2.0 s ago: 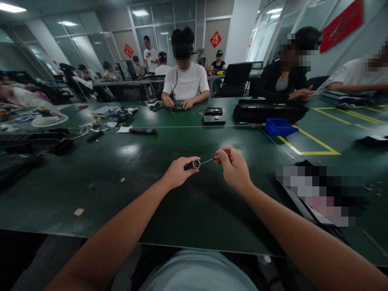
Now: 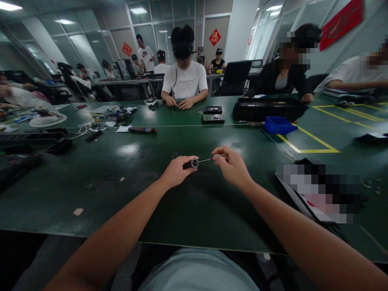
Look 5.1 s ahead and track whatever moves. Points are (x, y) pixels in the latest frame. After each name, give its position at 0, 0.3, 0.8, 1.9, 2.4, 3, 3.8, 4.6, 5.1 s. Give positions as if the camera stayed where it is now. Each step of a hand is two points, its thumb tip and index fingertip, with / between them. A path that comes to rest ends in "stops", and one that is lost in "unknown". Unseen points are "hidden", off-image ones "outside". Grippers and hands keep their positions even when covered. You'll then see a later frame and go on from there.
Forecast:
right hand: (214, 154)/(212, 156) (216, 149)/(212, 157) (215, 152)/(211, 157) (215, 153)/(213, 151) (220, 146)/(217, 152) (217, 150)/(215, 153) stops

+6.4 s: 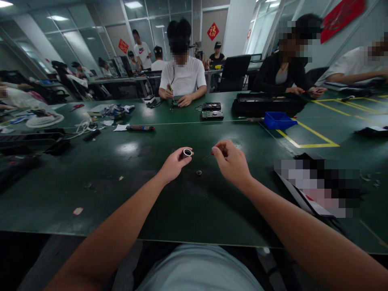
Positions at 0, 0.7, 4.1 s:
black cylindrical housing with silver rim: (186, 154) (195, 172) hidden
left hand: (191, 158)/(193, 150) (202, 176)/(202, 170) (85, 156)/(89, 150)

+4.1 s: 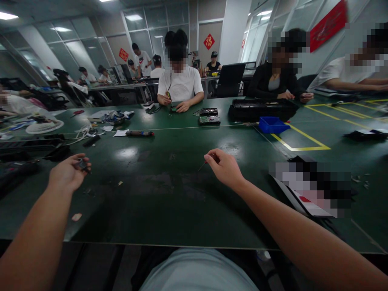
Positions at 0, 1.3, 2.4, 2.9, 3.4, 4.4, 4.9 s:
black cylindrical housing with silver rim: (82, 165) (185, 160) (188, 165) stops
left hand: (86, 161)/(89, 155) (191, 165)/(191, 155) (193, 169)/(195, 158) stops
right hand: (206, 156)/(207, 160) (205, 158)/(205, 157) (209, 154)/(210, 155) (208, 158)/(205, 156) (209, 156)/(204, 159) (214, 148)/(212, 152) (210, 151)/(210, 161)

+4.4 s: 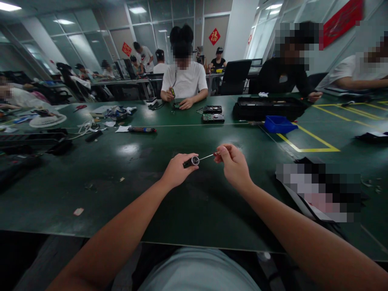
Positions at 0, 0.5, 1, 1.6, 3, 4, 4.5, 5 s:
right hand: (220, 147)/(217, 150) (215, 149)/(215, 159) (212, 153)/(216, 163) (216, 152)/(213, 147) (210, 155)/(224, 130) (210, 154)/(223, 132) (212, 154)/(212, 151) (216, 150)/(214, 151)

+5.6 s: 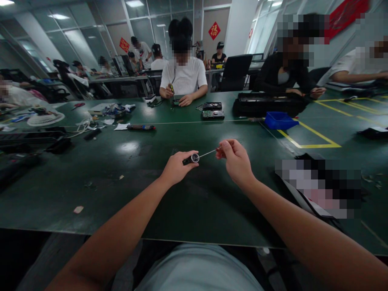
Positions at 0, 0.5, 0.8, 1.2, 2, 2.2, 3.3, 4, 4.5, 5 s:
black cylindrical housing with silver rim: (191, 159) (191, 160) (191, 160) (190, 160) (192, 161) (191, 161) (193, 163) (192, 162) (183, 156) (200, 167)
small round metal insert: hidden hidden hidden hidden hidden hidden (198, 163) (205, 170) stops
left hand: (197, 165)/(199, 152) (196, 165)/(199, 153) (196, 164)/(198, 153) (196, 165)/(198, 153) (197, 166)/(198, 155) (197, 166)/(199, 154) (198, 168)/(201, 158) (196, 167)/(199, 157) (192, 149)/(191, 150) (205, 171)/(207, 169)
right hand: (222, 141)/(220, 146) (215, 148)/(213, 150) (214, 150)/(212, 151) (215, 149)/(213, 150) (220, 147)/(218, 149) (218, 149)/(216, 151) (219, 148)/(217, 150) (215, 149)/(214, 150) (217, 147)/(216, 148) (219, 145)/(218, 147)

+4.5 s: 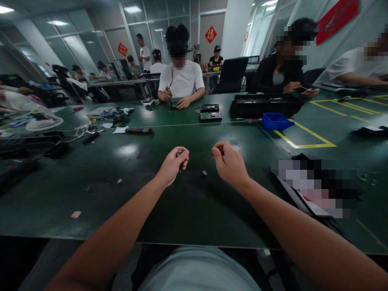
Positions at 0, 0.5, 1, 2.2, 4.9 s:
black cylindrical housing with silver rim: (181, 158) (197, 170) (193, 164) (40, 176) hidden
left hand: (189, 152)/(188, 153) (202, 173)/(205, 171) (201, 166)/(202, 167) (41, 170)/(42, 168) unknown

